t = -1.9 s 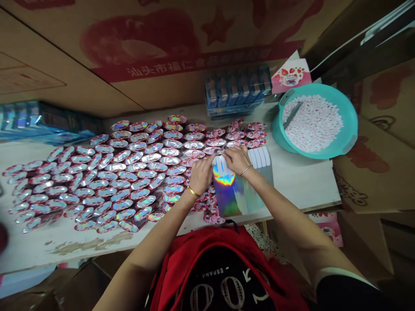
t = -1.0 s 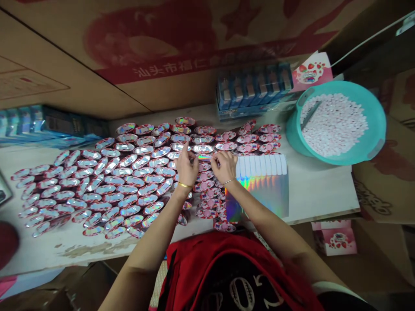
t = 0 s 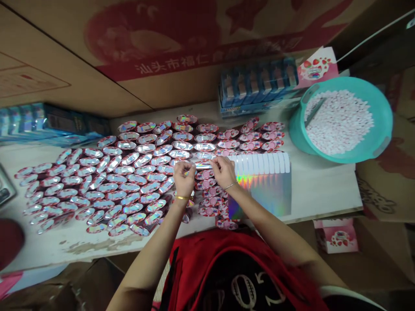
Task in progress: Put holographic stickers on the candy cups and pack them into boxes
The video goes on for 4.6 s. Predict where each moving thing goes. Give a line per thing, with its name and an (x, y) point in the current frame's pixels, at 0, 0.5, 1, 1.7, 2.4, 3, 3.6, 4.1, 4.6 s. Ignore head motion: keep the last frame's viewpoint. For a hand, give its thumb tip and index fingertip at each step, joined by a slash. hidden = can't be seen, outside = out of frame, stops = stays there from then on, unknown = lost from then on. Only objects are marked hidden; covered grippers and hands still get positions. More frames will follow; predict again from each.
holographic sticker sheet: (261, 185) (261, 185) (261, 187) (263, 256) outside (165, 253) (154, 215) (147, 208) (154, 206)
left hand: (194, 165)/(192, 169) (194, 165)/(188, 163) (236, 186)/(230, 177) (274, 269)/(251, 256) outside (159, 235)/(162, 229) (158, 186)/(163, 180) (157, 209)/(159, 205) (148, 182)/(151, 165)
right hand: (210, 160)/(213, 166) (211, 162)/(206, 155) unknown

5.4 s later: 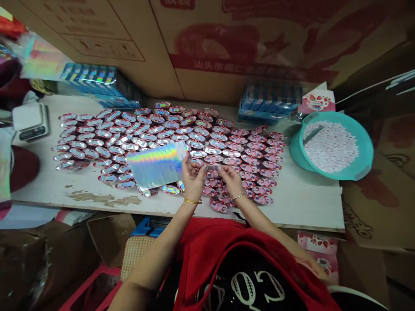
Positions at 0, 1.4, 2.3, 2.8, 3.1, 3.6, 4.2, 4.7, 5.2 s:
holographic sticker sheet: (158, 166) (158, 166) (159, 164) (173, 172) (174, 170) (172, 166) (171, 157) stops
holographic sticker: (212, 168) (216, 164) (196, 159) hidden hidden hidden hidden hidden hidden
holographic sticker: hidden hidden hidden hidden hidden hidden (173, 163) (217, 177) (217, 174)
left hand: (205, 165)/(190, 153) (206, 162)/(204, 166) (178, 146)/(166, 136) (176, 149)/(178, 144) (178, 153)/(180, 151) (173, 145)/(173, 133) (182, 163)/(166, 146) (211, 176)/(198, 161) (210, 173)/(208, 159)
right hand: (222, 168)/(218, 170) (221, 160)/(223, 166) (206, 153)/(209, 142) (179, 140)/(186, 149) (179, 140)/(188, 148) (182, 136)/(187, 144) (189, 133)/(192, 132) (224, 174)/(224, 179) (224, 172)/(223, 171)

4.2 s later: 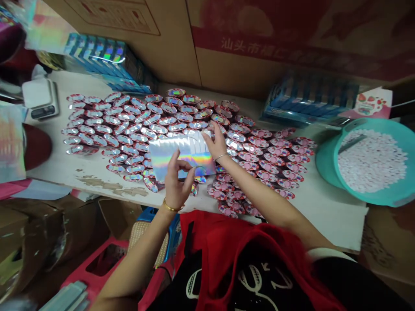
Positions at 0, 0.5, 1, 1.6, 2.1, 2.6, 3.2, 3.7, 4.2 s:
holographic sticker sheet: (182, 155) (184, 155) (184, 155) (184, 155) (184, 155) (183, 157) (186, 163) (186, 158) (188, 156)
holographic sticker: (187, 169) (232, 184) (230, 178) (229, 178) (229, 178) hidden hidden hidden hidden
left hand: (195, 168)/(180, 148) (224, 182)/(212, 164) (223, 176)/(222, 160) (221, 184)/(219, 186) (220, 184)/(217, 182) (181, 145)/(177, 135) (187, 152)/(190, 149) (182, 141)/(184, 124) (183, 146)/(181, 130)
right hand: (205, 130)/(207, 129) (240, 183)/(239, 187) (237, 177)/(237, 175) (237, 186)/(237, 192) (234, 186)/(234, 185) (205, 154)/(205, 142) (193, 135)/(194, 141) (195, 132)/(195, 137) (195, 131)/(195, 136)

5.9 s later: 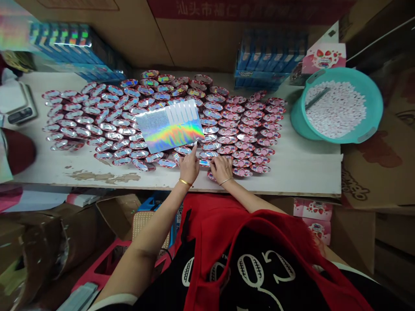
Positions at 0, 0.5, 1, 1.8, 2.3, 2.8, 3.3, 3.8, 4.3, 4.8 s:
pink oval candy cup: (204, 162) (204, 162) (204, 162) (204, 162) (204, 162) (204, 162) (204, 162) (204, 162) (201, 164) (195, 166)
pink oval candy cup: (211, 175) (211, 175) (211, 175) (223, 179) (222, 179) (219, 178) stops
left hand: (198, 160)/(196, 145) (202, 167)/(199, 168) (214, 175)/(210, 177) (216, 175)/(213, 176) (217, 175)/(213, 177) (212, 173)/(209, 174) (211, 174)/(209, 174) (211, 174)/(207, 172) (200, 161)/(195, 157) (161, 114)/(162, 115)
right hand: (211, 162)/(212, 162) (216, 166)/(217, 167) (225, 177)/(225, 180) (224, 180)/(225, 177) (225, 180)/(225, 174) (223, 179)/(228, 184) (224, 179)/(228, 182) (224, 178)/(228, 183) (225, 173)/(231, 175) (176, 110)/(176, 106)

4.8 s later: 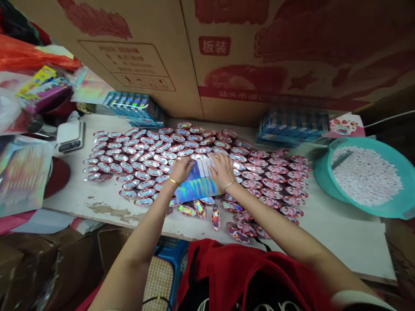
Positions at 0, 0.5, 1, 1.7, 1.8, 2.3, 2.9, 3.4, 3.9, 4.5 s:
holographic sticker sheet: (198, 180) (207, 186) (207, 184) (210, 175) stops
holographic sticker: hidden hidden hidden hidden (242, 222) (257, 232) (251, 228) (256, 231) (256, 231) hidden
holographic sticker: hidden hidden hidden hidden hidden hidden hidden (256, 222) (251, 214) (237, 208)
left hand: (193, 162)/(194, 162) (198, 175)/(202, 172) (195, 170)/(197, 159) (223, 210)/(201, 192) (236, 218)/(217, 198) (249, 226)/(236, 207) (244, 223)/(236, 206) (251, 224)/(246, 224) (243, 213)/(242, 215) (203, 184)/(196, 174)
right hand: (210, 165)/(210, 160) (203, 163)/(205, 168) (206, 161)/(207, 165) (253, 190)/(237, 190) (264, 213)/(250, 214) (265, 233)/(265, 237) (258, 229)/(260, 231) (264, 221)/(261, 219) (258, 212)/(256, 214) (252, 203)/(248, 191)

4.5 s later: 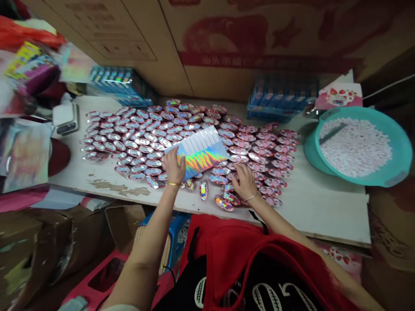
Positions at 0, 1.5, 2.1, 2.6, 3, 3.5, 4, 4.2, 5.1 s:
holographic sticker: hidden hidden (230, 168) (241, 173) (241, 172) (239, 174) (239, 174) (239, 174) hidden
left hand: (187, 158)/(181, 148) (176, 146)/(181, 136) (222, 166)/(207, 151) (233, 172)/(222, 156) (234, 173)/(226, 156) (232, 175)/(231, 163) (232, 164)/(230, 166) (231, 163)/(230, 164) (176, 143)/(177, 146)
right hand: (233, 175)/(231, 164) (186, 134)/(188, 138) (246, 160)/(238, 162) (251, 169)/(251, 172) (249, 172)/(249, 177) (246, 173)/(247, 167) (248, 163)/(248, 168) (248, 163)/(248, 167) (184, 139)/(183, 136)

